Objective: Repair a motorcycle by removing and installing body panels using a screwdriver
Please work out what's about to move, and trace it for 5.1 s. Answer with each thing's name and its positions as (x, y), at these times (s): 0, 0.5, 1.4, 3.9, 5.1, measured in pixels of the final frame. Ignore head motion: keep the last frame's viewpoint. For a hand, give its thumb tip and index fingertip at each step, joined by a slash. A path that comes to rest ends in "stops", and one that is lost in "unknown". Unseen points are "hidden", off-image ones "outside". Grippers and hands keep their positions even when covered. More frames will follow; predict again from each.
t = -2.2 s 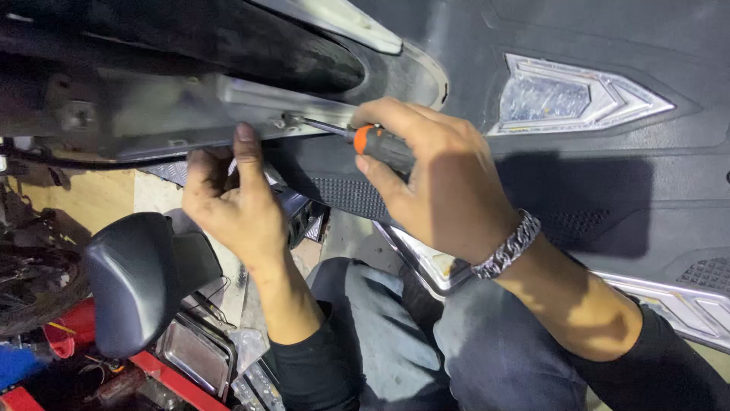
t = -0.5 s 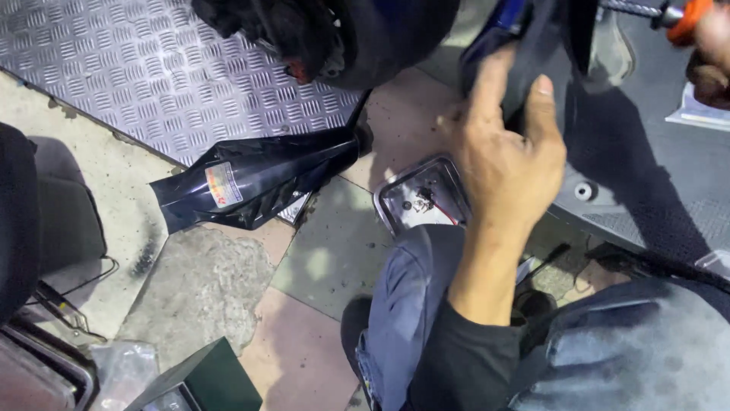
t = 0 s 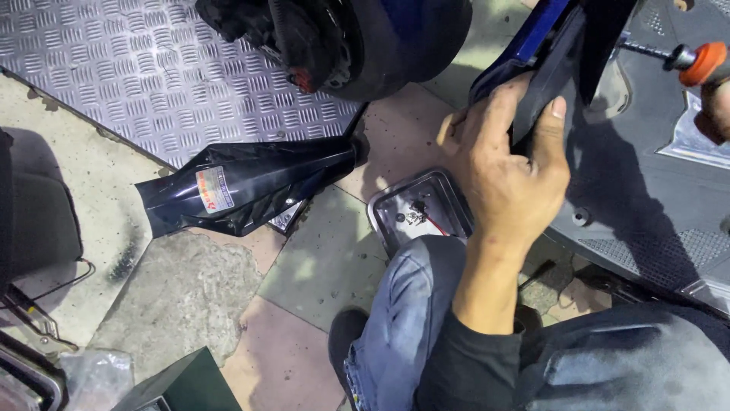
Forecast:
orange and black screwdriver: hidden (728, 42) (699, 58) hidden (554, 270)
left hand: (556, 107)/(540, 83) (644, 109)/(637, 88) (666, 123)/(649, 74) (553, 223)/(556, 160) (451, 225)/(445, 221)

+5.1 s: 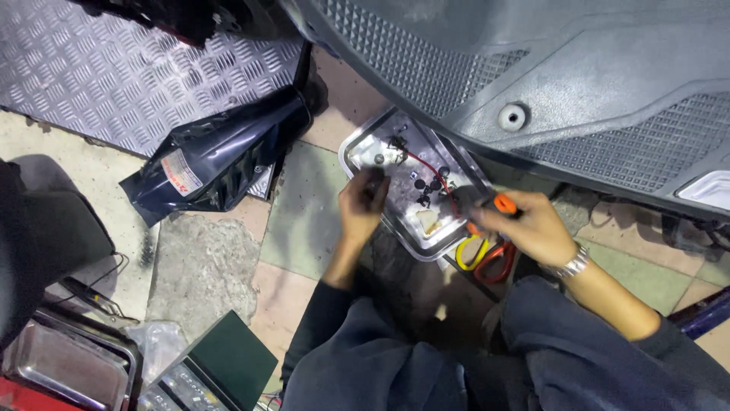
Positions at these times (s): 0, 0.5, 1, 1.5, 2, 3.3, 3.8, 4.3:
orange and black screwdriver: (493, 202) (599, 211) (683, 223) (615, 207) (657, 192) outside outside outside
small metal screw: hidden (435, 204) (551, 217) (615, 240) (556, 137) outside outside hidden
left hand: (390, 181)/(383, 179) (402, 201)/(393, 179) (531, 221)/(534, 182) (605, 241)/(602, 204) outside (308, 80)/(275, 48) (303, 95)/(261, 57) (292, 66)/(273, 37)
right hand: (473, 221)/(481, 218) (610, 253)/(646, 196) (692, 269)/outside (694, 198)/(609, 178) (724, 193)/(658, 163) outside outside (484, 13)/outside

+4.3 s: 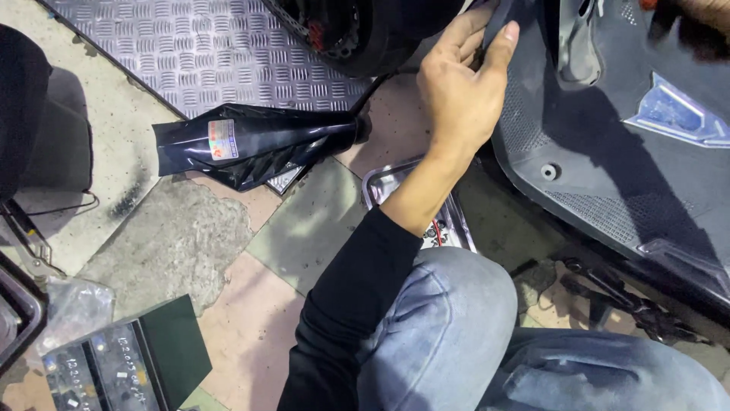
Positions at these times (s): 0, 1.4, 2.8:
orange and black screwdriver: (650, 5) (699, 24) (631, 24)
small metal screw: hidden (624, 6) (560, 5)
left hand: (510, 38)/(496, 16) (513, 64)/(498, 53) (518, 48)/(502, 40)
right hand: (551, 109)/(546, 62) (698, 47)/outside (654, 5)/(652, 5)

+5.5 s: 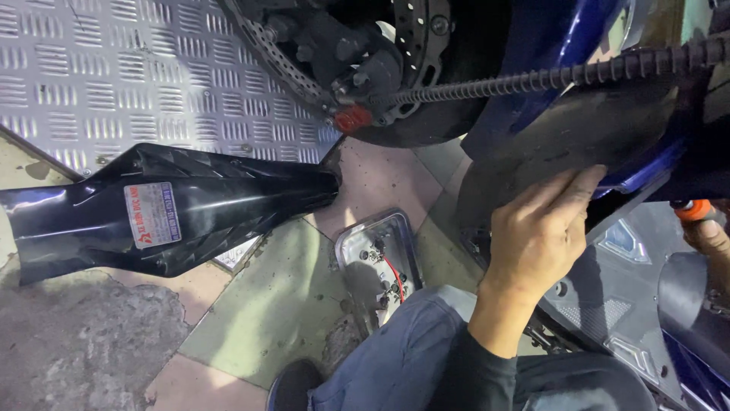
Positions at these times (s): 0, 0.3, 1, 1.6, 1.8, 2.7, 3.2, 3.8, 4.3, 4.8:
orange and black screwdriver: hidden (694, 204) (722, 220) outside outside outside outside outside outside outside
left hand: (577, 194)/(599, 170) (588, 210)/(611, 180) outside outside outside outside outside outside outside outside

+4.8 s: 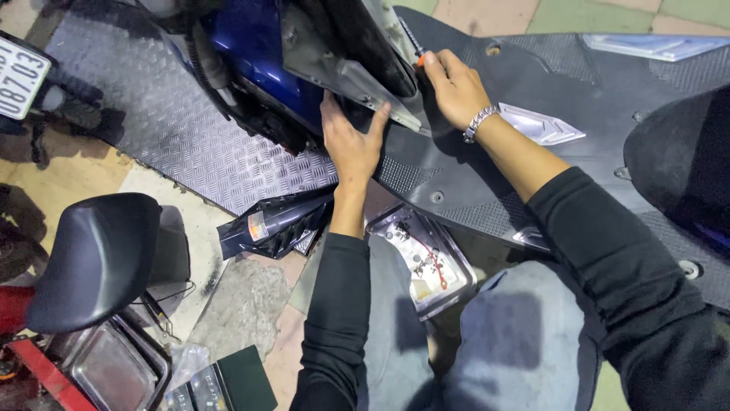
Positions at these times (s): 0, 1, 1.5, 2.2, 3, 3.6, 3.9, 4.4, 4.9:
orange and black screwdriver: (422, 60) (440, 79) (421, 196) (403, 307) (427, 286) stops
long blue side trim panel: (574, 315) (574, 315) (574, 315) (574, 315) outside outside (479, 373) (367, 276) (380, 273)
left hand: (388, 107)/(329, 88) (319, 8)/outside (252, 134)/(249, 123) (390, 289)/(394, 285) (413, 270)/(414, 266) (426, 299)/(433, 289) (400, 291)/(413, 254) (366, 212)/(354, 181) (362, 188)/(344, 155)
right hand: (432, 55)/(432, 75) (438, 84)/(437, 94) (445, 97)/(451, 91) (394, 314)/(408, 308) outside unknown

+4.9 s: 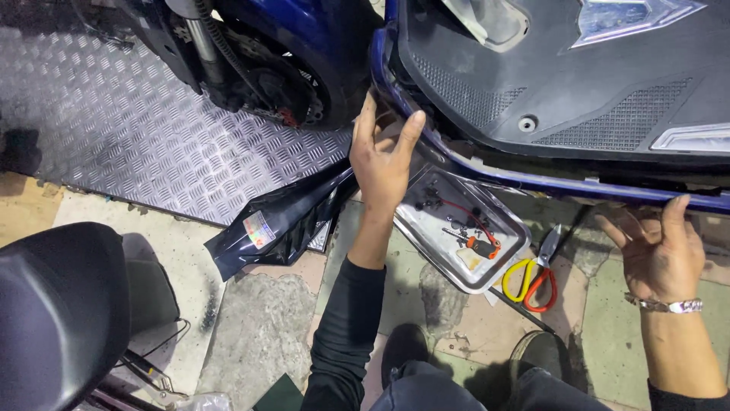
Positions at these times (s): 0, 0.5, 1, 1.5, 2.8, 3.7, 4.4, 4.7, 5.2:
orange and black screwdriver: (472, 243) (472, 243) (472, 243) (472, 243) (472, 243) (468, 242) (539, 69) (477, 47) (473, 47)
long blue side trim panel: (576, 187) (567, 185) (486, 172) (432, 173) (405, 179) (616, 199) (619, 169) outside outside
left hand: (423, 119)/(377, 89) (428, 117)/(382, 97) (422, 114)/(383, 92) (385, 115)/(354, 92) (391, 116)/(368, 103) (406, 111)/(343, 82) (461, 46)/(381, 2) (459, 58)/(382, 22) (457, 50)/(380, 19)
right hand: (689, 200)/(650, 212) (676, 190)/(639, 196) (472, 128)/(493, 88) (414, 71)/outside (452, 138)/(426, 83) (477, 250)/(485, 238) (609, 37)/(576, 36) outside/(512, 9) outside/(504, 13)

